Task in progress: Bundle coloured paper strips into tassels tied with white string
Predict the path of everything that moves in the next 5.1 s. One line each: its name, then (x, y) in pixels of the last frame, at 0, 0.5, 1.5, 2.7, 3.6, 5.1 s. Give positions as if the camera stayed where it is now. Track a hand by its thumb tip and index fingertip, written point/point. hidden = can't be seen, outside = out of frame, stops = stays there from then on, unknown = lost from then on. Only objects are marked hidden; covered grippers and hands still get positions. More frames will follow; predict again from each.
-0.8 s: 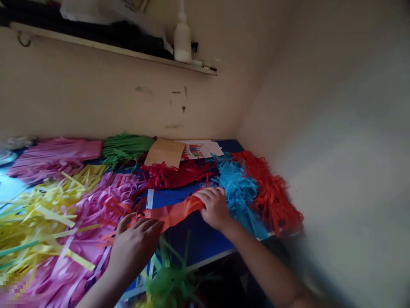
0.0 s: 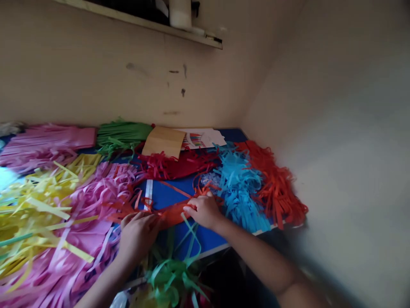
orange fringed paper bundle: (172, 215) (173, 213) (176, 210) (172, 209) (170, 205) (178, 203)
right hand: (184, 208)/(188, 210) (185, 205)/(188, 206) (193, 214)/(185, 211) (181, 201)/(188, 201) (182, 203)/(183, 207) (185, 201)/(187, 203)

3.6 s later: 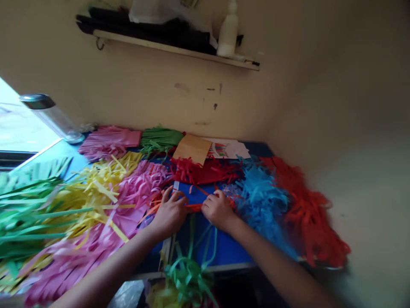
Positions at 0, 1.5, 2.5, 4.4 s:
orange fringed paper bundle: (194, 208) (201, 208) (201, 210) (206, 271)
left hand: (188, 210)/(193, 213) (195, 208)/(196, 212) (191, 209)/(192, 208) (197, 247)/(198, 246)
right hand: (204, 208)/(205, 212) (208, 206)/(209, 210) (212, 208)/(213, 207) (226, 208)/(220, 206)

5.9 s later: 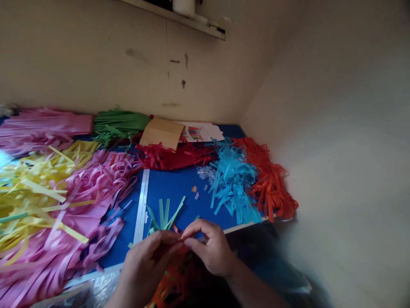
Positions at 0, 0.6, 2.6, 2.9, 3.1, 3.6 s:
orange fringed paper bundle: (174, 269) (176, 269) hidden (219, 270) (206, 273) (186, 287)
white string: hidden hidden (252, 228) (242, 245) (243, 245) (197, 251)
right hand: (184, 239)/(183, 237) (183, 244)/(183, 236) (262, 239)/(246, 240) (256, 207)/(248, 210) (259, 199)/(249, 205) (200, 253)/(192, 269)

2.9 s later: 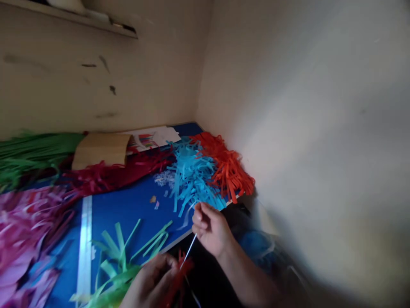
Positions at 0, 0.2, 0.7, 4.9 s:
orange fringed paper bundle: (177, 278) (163, 288) outside hidden
white string: (192, 244) (192, 243) (143, 272) hidden
left hand: (178, 272)/(178, 284) (163, 280)/(164, 288) (130, 279)/(139, 267) outside
right hand: (201, 201)/(197, 206) (203, 193)/(197, 201) (144, 274)/(138, 294) outside

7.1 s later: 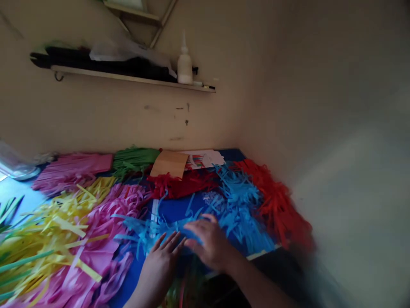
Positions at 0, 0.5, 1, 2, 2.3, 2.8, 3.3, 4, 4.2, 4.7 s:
light blue fringed paper bundle: (170, 233) (174, 235) (170, 233) (182, 233) (182, 233) (182, 228) (181, 227) (181, 227) (182, 226) (180, 224)
left hand: (171, 257)/(188, 243) (169, 252)/(182, 242) (141, 251)/(151, 244) (172, 228)/(170, 230) (171, 228)/(168, 231) (174, 236)/(179, 236) (168, 237)/(174, 235) (172, 226)/(166, 232) (166, 229)/(173, 229) (174, 233)/(176, 229)
right hand: (194, 235)/(191, 223) (189, 253)/(183, 242) (188, 236)/(185, 237) (190, 224)/(192, 225) (190, 225)/(192, 225) (192, 241)/(186, 233) (191, 231)/(189, 228) (190, 220)/(194, 220) (189, 222)/(192, 217) (187, 226)/(188, 226)

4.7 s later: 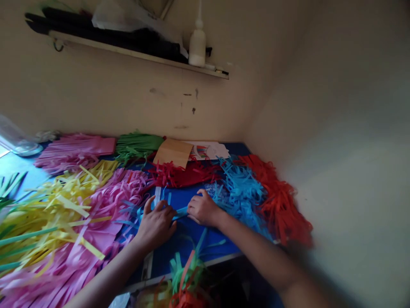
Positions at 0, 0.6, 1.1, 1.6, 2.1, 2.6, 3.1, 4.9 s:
light blue fringed paper bundle: (181, 211) (180, 216) (180, 216) (180, 216) (178, 216) (176, 219) (178, 221) (175, 280)
left hand: (176, 219)/(177, 216) (166, 222)/(173, 223) (169, 217)/(166, 222) (169, 219)/(177, 221) (168, 219)/(172, 222) (164, 224)/(173, 225) (166, 223)/(165, 225) unknown
right hand: (188, 213)/(189, 214) (187, 215)/(189, 217) (191, 211)/(193, 212) (187, 216)/(188, 215) (185, 212)/(187, 215) (184, 217)/(181, 220) (189, 216)/(191, 217) (163, 289)/(168, 272)

